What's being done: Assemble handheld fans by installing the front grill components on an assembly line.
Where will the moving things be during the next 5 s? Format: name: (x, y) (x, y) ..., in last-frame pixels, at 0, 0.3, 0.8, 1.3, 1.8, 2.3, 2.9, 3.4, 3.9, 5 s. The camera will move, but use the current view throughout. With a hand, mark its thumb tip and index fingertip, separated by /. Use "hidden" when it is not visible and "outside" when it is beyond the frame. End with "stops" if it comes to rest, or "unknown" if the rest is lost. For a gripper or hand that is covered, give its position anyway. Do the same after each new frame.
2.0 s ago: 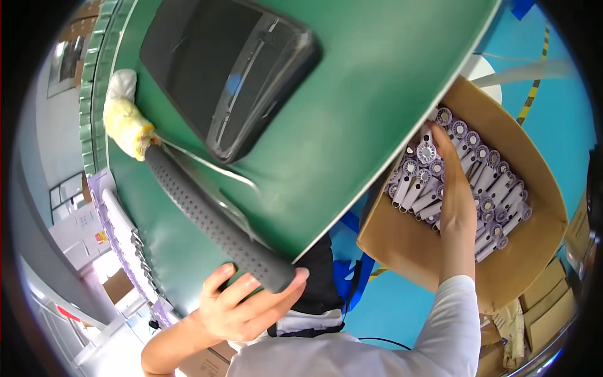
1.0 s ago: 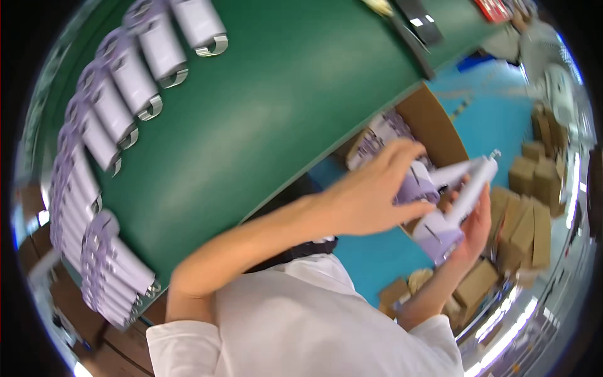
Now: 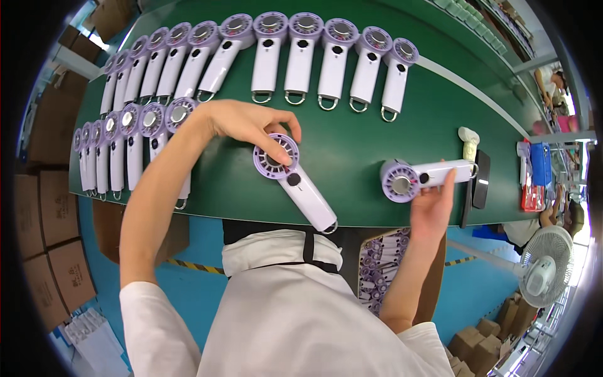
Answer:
purple and white handheld fan: (294, 181) (317, 173) (323, 171) (306, 166) (293, 154) (287, 145) (294, 147) (295, 146) (298, 146) (300, 147)
purple and white handheld fan: (424, 177) (398, 172) (367, 206) (371, 199) (373, 165) (353, 154) (351, 156) (350, 154) (353, 154) (355, 153)
left hand: (291, 165)/(296, 145) (314, 153)/(320, 133) (285, 161)/(279, 157) (320, 177)/(298, 173) (303, 169)/(293, 152) (296, 159)/(299, 141) (302, 161)/(303, 140) (303, 160)/(303, 139) (305, 159)/(304, 141) (306, 154)/(307, 137)
right hand: (454, 173)/(441, 162) (425, 194)/(411, 187) (384, 234)/(386, 222) (365, 210)/(357, 206) (376, 166)/(353, 163) (348, 157)/(335, 149) (345, 160)/(333, 150) (345, 158)/(333, 148) stops

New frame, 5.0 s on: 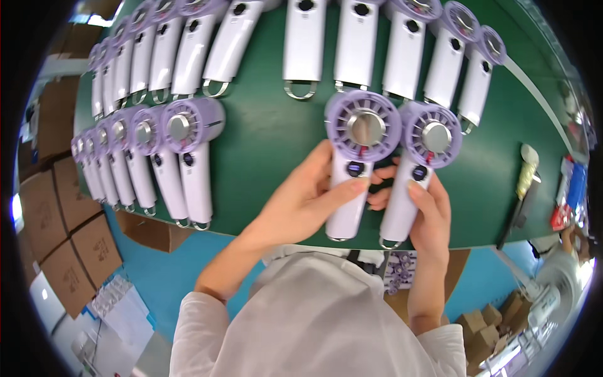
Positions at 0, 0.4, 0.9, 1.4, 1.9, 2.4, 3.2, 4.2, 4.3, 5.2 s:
purple and white handheld fan: (355, 164) (353, 165) (310, 162) (252, 166) (246, 154) (249, 153) (240, 160) (313, 136) (349, 124) (382, 114)
purple and white handheld fan: (419, 171) (414, 173) (436, 173) (507, 121) (488, 93) (482, 84) (491, 91) (508, 93) stops
left hand: (364, 179)/(363, 145) (360, 183)/(361, 150) (324, 189)/(316, 153) (274, 174)/(263, 160) (266, 166)/(258, 156) (269, 163)/(261, 156) (253, 164)/(246, 150) (309, 146)/(317, 124) (348, 136)/(351, 112) (392, 132)/(383, 110)
right hand: (414, 181)/(396, 157) (411, 183)/(394, 157) (440, 188)/(421, 156) (502, 115)/(504, 119) (488, 92)/(498, 97) (484, 83)/(492, 89) (488, 93)/(503, 96) (503, 113)/(514, 107) (479, 117)/(491, 105) (479, 120)/(486, 103)

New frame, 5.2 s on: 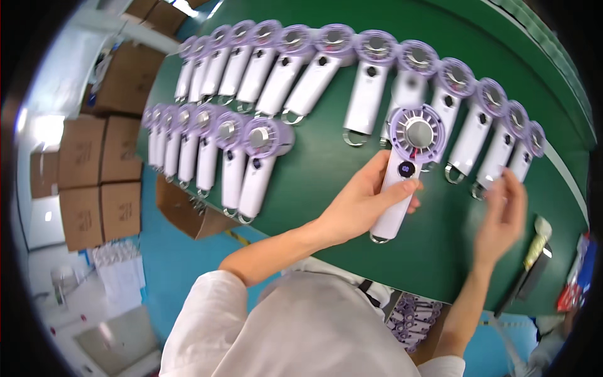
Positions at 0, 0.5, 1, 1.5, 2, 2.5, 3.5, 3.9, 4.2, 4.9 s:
purple and white handheld fan: (406, 168) (312, 181) (305, 174) (296, 176) stops
purple and white handheld fan: (523, 158) (529, 158) (472, 229) (367, 211) (378, 174) (348, 208) (345, 206) (342, 204) (344, 204) (339, 199)
left hand: (410, 182)/(409, 165) (326, 196)/(304, 177) (322, 188)/(294, 166) (265, 168)/(253, 151) (246, 190)/(247, 173) (181, 205)/(185, 183) (267, 149)/(263, 130) (264, 149)/(259, 130) (274, 157)/(267, 125) (342, 188)/(349, 162)
right hand: (490, 184)/(499, 169) (517, 166)/(530, 163) (452, 249)/(483, 230) (349, 234)/(386, 204) (347, 223)/(399, 189) (343, 226)/(390, 187) (342, 227)/(389, 187) (337, 226)/(384, 185) (334, 234)/(382, 196) (322, 226)/(372, 187)

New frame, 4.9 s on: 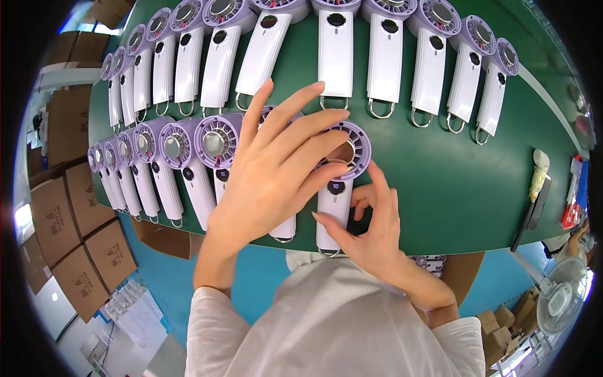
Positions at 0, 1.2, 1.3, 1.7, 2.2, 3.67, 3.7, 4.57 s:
left hand: (336, 170)/(339, 139) (280, 152)/(272, 123) (282, 152)/(276, 123) (292, 148)/(284, 123) (236, 162)/(209, 134) (159, 185)/(143, 176) (158, 185)/(143, 176) (183, 187)/(165, 173)
right hand: (320, 215)/(367, 158) (327, 215)/(369, 162) (328, 215)/(372, 161) (341, 208)/(382, 156) (353, 201)/(384, 155) (483, 126)/(488, 112) stops

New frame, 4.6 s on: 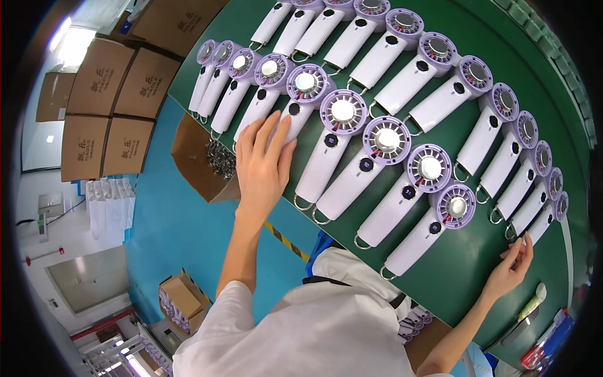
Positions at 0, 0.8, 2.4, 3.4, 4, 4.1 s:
left hand: (290, 142)/(287, 119) (333, 118)/(339, 99) (310, 172)/(312, 149) (342, 198)/(350, 173) (373, 229)/(387, 203) (373, 229)/(387, 203)

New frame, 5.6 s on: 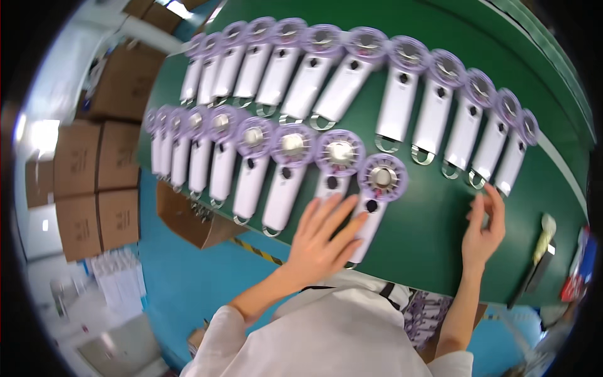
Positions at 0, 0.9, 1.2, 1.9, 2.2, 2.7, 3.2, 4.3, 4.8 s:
left hand: (357, 239)/(363, 213) (334, 224)/(338, 199) (333, 203)/(328, 184) (354, 232)/(348, 220) (314, 239)/(303, 234) (246, 219)/(244, 220) (234, 204)/(217, 202) (252, 207)/(238, 196) (258, 208)/(248, 196)
right hand: (478, 198)/(483, 184) (357, 231)/(372, 206) (418, 231)/(434, 217) (431, 225)/(436, 211) (416, 231)/(416, 217) (436, 203)/(437, 193) (454, 209)/(468, 190) (465, 195)/(489, 173) (476, 199)/(503, 177)

